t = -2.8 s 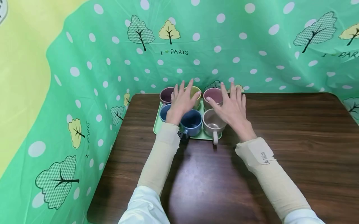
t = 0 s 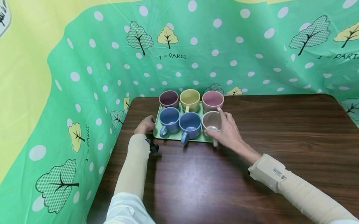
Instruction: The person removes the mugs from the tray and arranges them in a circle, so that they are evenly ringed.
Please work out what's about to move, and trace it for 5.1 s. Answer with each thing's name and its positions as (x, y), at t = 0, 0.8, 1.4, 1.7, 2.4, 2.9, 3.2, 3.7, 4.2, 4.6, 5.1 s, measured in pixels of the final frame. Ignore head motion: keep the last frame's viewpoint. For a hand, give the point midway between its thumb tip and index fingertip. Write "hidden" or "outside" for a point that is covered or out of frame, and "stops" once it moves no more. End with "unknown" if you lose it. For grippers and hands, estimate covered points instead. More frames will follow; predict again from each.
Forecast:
beige mug: (213, 124) (215, 124) (221, 125) (226, 126) (242, 125) (253, 122) (258, 121) (266, 119) (273, 117) (275, 117) (279, 115)
right hand: (218, 120) (219, 119) (227, 120) (231, 121) (249, 120) (260, 117) (266, 115) (274, 113) (281, 111) (284, 111) (287, 108)

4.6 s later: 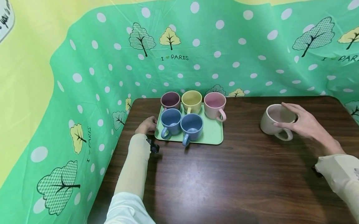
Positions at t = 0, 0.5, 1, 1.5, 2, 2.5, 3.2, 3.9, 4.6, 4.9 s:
beige mug: (278, 119) (282, 117) (283, 118) (284, 118) stops
right hand: (287, 113) (290, 110) (291, 110) (292, 111) (289, 104) (261, 99) (233, 100) (223, 99) (222, 101) (223, 102)

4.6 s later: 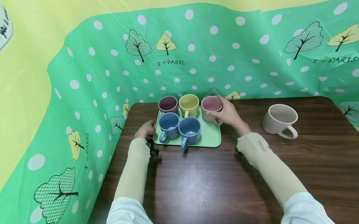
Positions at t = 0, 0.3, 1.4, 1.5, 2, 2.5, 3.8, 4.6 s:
pink mug: (212, 108) (214, 110) (234, 118) (236, 119) (247, 125) (259, 129) (278, 138) (283, 140)
right hand: (218, 103) (220, 105) (242, 112) (245, 113) (257, 119) (268, 124) (289, 134) (295, 137)

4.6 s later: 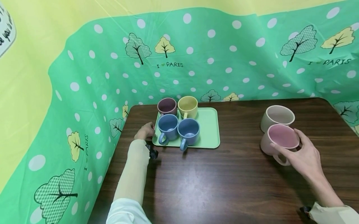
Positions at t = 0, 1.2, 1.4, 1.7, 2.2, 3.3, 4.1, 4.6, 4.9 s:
right hand: (291, 137) (295, 137) (297, 137) (299, 137) (299, 137) (257, 118) (213, 124) (198, 126) (194, 127)

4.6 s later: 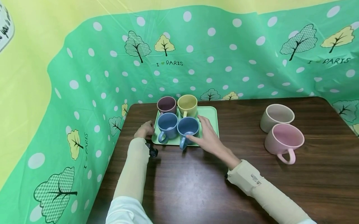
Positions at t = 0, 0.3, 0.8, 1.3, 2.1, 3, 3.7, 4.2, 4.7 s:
blue mug: (188, 130) (188, 130) (190, 131) (198, 131) (225, 136) (250, 145) (259, 151) (264, 154) (267, 154)
right hand: (197, 125) (194, 126) (195, 127) (204, 127) (231, 132) (258, 142) (265, 150) (270, 150) (275, 152)

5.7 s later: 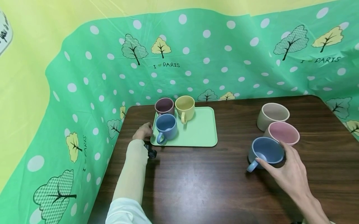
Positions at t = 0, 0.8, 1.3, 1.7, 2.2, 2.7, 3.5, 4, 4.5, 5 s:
blue mug: (167, 126) (167, 126) (167, 126) (167, 126) (167, 126) (167, 126) (167, 126) (165, 126) (167, 127) (178, 129)
right hand: (276, 151) (278, 151) (279, 150) (270, 142) (239, 129) (208, 124) (176, 121) (170, 121) (171, 125) (182, 125)

